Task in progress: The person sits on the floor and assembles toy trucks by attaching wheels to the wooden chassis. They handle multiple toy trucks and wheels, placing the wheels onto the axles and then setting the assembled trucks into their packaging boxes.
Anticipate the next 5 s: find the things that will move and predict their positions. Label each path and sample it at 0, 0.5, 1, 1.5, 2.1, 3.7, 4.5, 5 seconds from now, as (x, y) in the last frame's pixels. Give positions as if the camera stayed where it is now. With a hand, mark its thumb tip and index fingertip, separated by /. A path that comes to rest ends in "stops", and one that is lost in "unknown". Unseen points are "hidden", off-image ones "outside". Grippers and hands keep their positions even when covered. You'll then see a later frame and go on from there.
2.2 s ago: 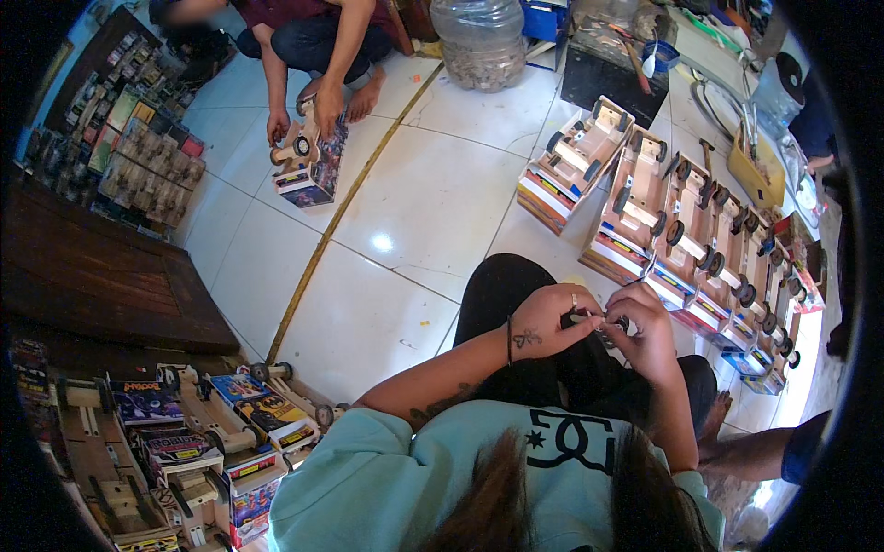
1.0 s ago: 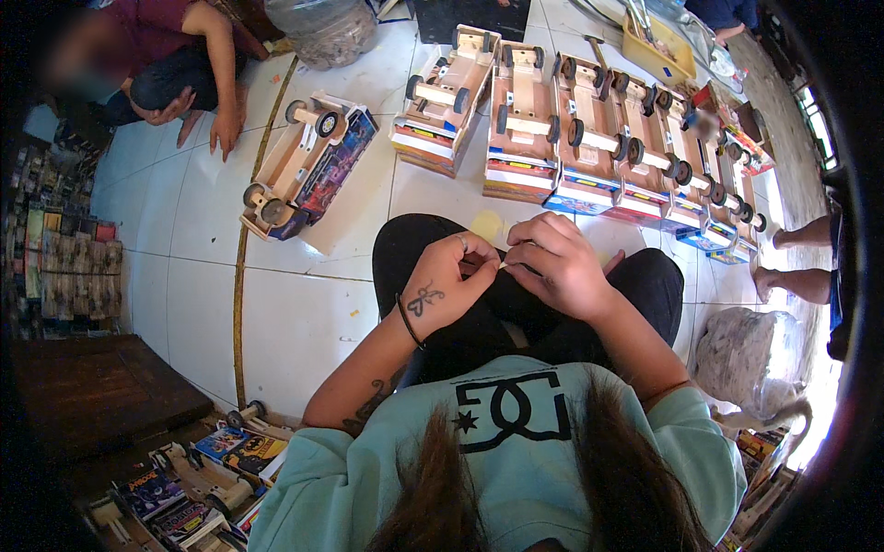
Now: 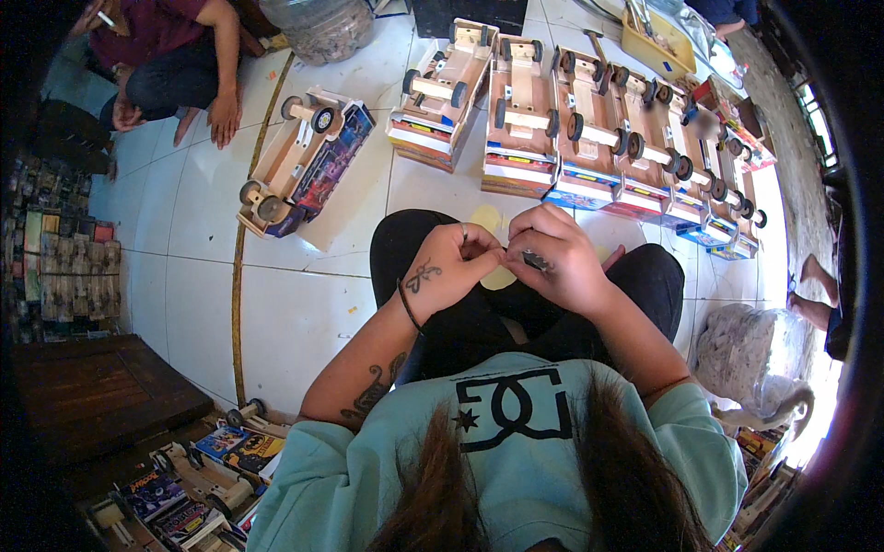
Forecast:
blue wooden toy truck: (305, 163) (305, 163) (305, 163) (305, 163) (305, 163) (305, 163) (308, 158) (299, 125)
round wheel sticker: (497, 270) (468, 225) (365, 231) (291, 207) (278, 208) (276, 212) (266, 213) hidden
left hand: (497, 256)/(499, 254) (464, 230)/(461, 227) (383, 254)/(376, 246) (276, 243)/(251, 234) (278, 227)/(261, 220) (275, 220)/(265, 219) (321, 147)/(311, 157) (268, 94)/(257, 112)
right hand: (511, 265)/(518, 254) (526, 283)/(524, 268) (386, 234)/(388, 237) (294, 200)/(290, 194) (292, 201)/(292, 195) (291, 206)/(282, 201) (536, 271)/(537, 249) (544, 270)/(540, 252)

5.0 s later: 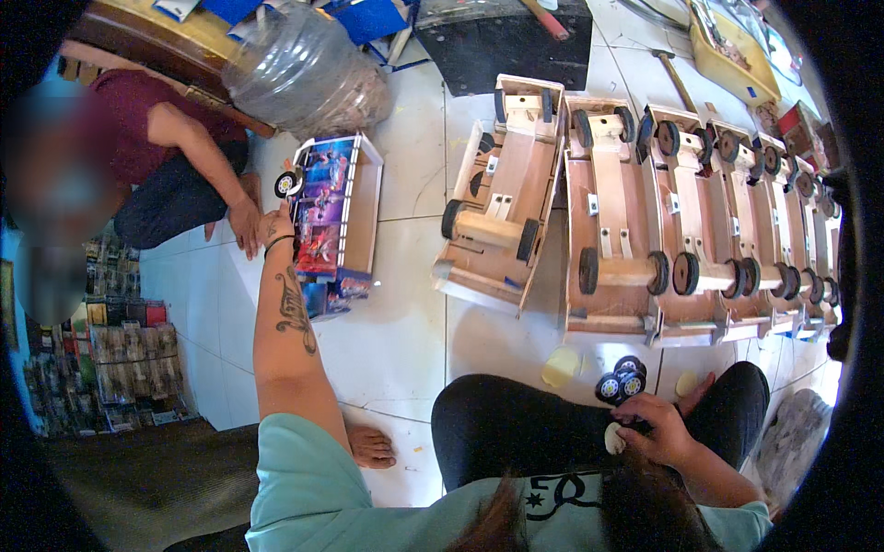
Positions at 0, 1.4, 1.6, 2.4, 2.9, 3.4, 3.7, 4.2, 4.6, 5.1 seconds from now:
yellow wooden toy truck: (501, 196) (501, 196) (501, 196) (513, 195) (493, 192) (477, 196) stops
round wheel sticker: hidden hidden hidden hidden hidden (592, 415) (571, 434) (583, 449) (586, 464) (584, 463)
pale yellow round sticker backing: (615, 439) (621, 410) (621, 410) (621, 410) (621, 410) (621, 410) (621, 410) hidden hidden hidden
left hand: (283, 200)/(278, 219) (446, 382)/(429, 361) (446, 376)/(428, 354) (502, 181)/(487, 170) (476, 199)/(456, 178) (573, 395)/(581, 395) (573, 425)/(577, 411) (577, 456)/(585, 440) (567, 461)/(582, 452) (566, 462)/(581, 453)
right hand: (620, 435)/(619, 413) (632, 375)/(618, 356) (631, 370)/(626, 348) (644, 351)/(646, 348) (644, 368)/(643, 355) (616, 429)/(620, 425) (597, 449)/(596, 440) (597, 451)/(602, 446) (606, 468)/(617, 468) (600, 463)/(610, 461)

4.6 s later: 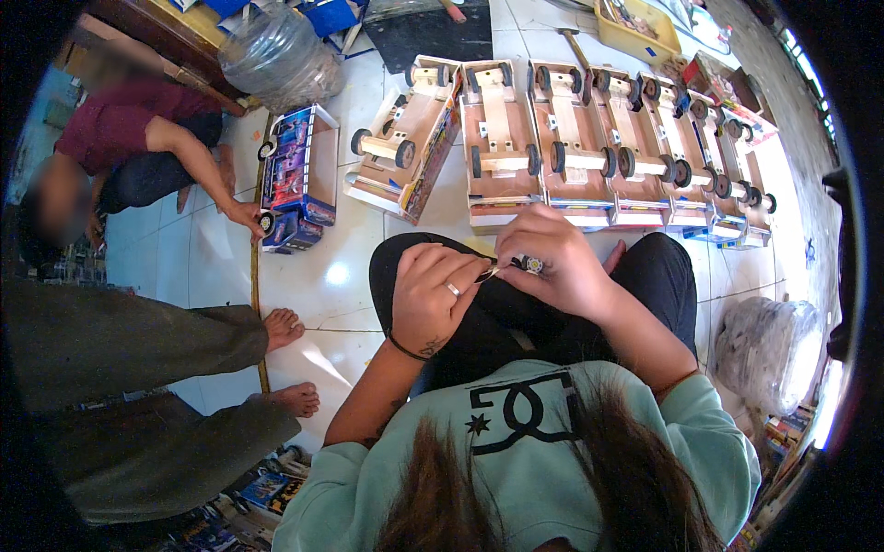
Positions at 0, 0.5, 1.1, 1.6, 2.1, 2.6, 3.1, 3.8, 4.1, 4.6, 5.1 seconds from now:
round wheel sticker: (488, 272) (488, 277) (497, 269) (505, 265) (515, 258) (516, 233) (488, 211) (422, 163) (415, 165) stops
left hand: (475, 281)/(482, 262) (476, 284)/(483, 267) (485, 275)/(492, 262) (500, 272)/(503, 258) (510, 261)/(511, 253) (519, 238)/(512, 239) (475, 213)/(472, 207) (404, 196)/(375, 174) (411, 190)/(381, 168) (415, 179)/(392, 170) (409, 174)/(393, 171)
right hand: (506, 275)/(510, 263) (505, 280)/(507, 265) (515, 275)/(515, 259) (521, 272)/(527, 257) (529, 265)/(530, 251) (532, 251)/(526, 231) (523, 275)/(522, 260) (432, 146)/(426, 145) (425, 149)/(406, 135) stops

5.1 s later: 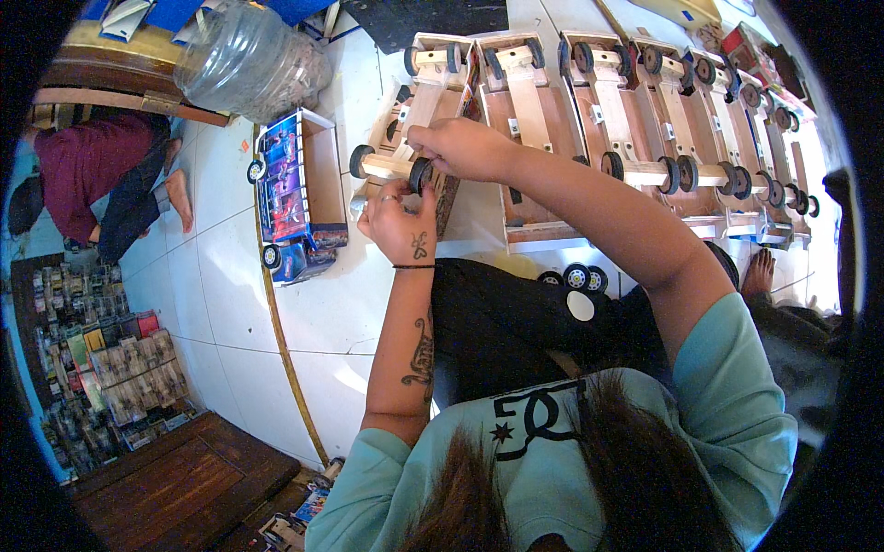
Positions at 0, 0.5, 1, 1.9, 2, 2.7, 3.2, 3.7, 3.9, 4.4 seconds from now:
round wheel sticker: hidden hidden hidden hidden hidden hidden hidden (562, 323) (546, 331) (548, 337)
left hand: (427, 189)/(407, 187) (425, 185)/(402, 182) (424, 159)/(405, 155) (522, 295)/(514, 282) (527, 288)/(521, 278) (522, 283)/(517, 259) (527, 289)/(519, 265) (557, 321)/(562, 316) (550, 332)/(553, 319) (552, 338)/(554, 326)
right hand: (437, 160)/(423, 143) (433, 129)/(424, 110) (596, 305)/(601, 280) (628, 259)/(632, 252) (598, 271)/(601, 266) (561, 272)/(554, 256) (576, 275)/(566, 262) (579, 337)/(577, 320) (571, 331)/(571, 322) (572, 344)/(574, 334)

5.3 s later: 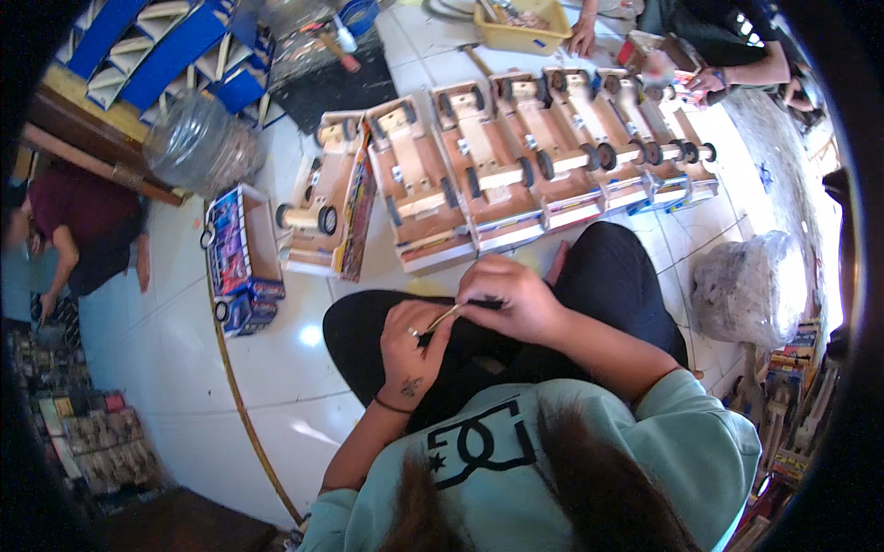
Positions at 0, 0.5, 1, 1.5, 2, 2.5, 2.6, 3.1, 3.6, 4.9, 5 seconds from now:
round wheel sticker: (442, 319) (445, 317) (449, 319) (450, 315) (440, 310) (362, 282) (366, 260) (353, 135) (358, 134) (351, 133) (351, 133)
left hand: (450, 317)/(449, 309) (448, 318)/(445, 310) (449, 323)/(447, 314) (446, 321)/(444, 312) (436, 315)/(435, 310) (356, 294)/(350, 291) (366, 278)/(359, 275) (362, 160)/(357, 153) (347, 155)/(329, 137) (355, 141)/(338, 137) (355, 141)/(338, 138)
right hand: (466, 312)/(467, 302) (463, 313)/(468, 304) (465, 319)/(467, 306) (465, 316)/(468, 305) (457, 321)/(449, 312) (433, 331)/(433, 319) (390, 274)/(397, 278) (367, 136)/(371, 138) (362, 120)/(359, 119) stops

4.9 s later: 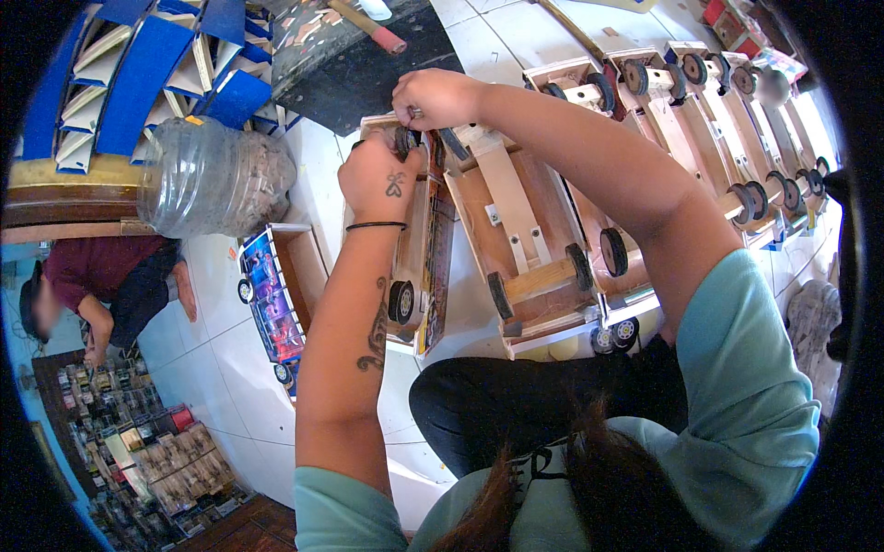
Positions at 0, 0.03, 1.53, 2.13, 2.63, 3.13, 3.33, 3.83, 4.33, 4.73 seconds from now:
yellow wooden toy truck: (412, 241) (412, 241) (398, 236) (389, 230) (359, 261) (357, 283) stops
round wheel sticker: hidden hidden hidden hidden hidden (596, 313) (603, 312) (585, 432) (570, 453) (574, 454)
left hand: (417, 153)/(389, 150) (416, 153)/(389, 151) (376, 159)/(365, 162) (359, 214)/(343, 216) (354, 226)/(331, 219) (374, 366)/(324, 346) (424, 435)/(375, 420) (562, 427)/(578, 412) (561, 451)/(564, 437) (559, 458)/(561, 456)
right hand: (415, 125)/(412, 119) (415, 125)/(412, 119) (673, 303)/(680, 299) (682, 284)/(688, 285) (660, 343)/(665, 339) (608, 315)/(608, 295) (611, 313)/(612, 298) (611, 435)/(606, 443) (579, 450)/(582, 451) (589, 452)/(598, 451)

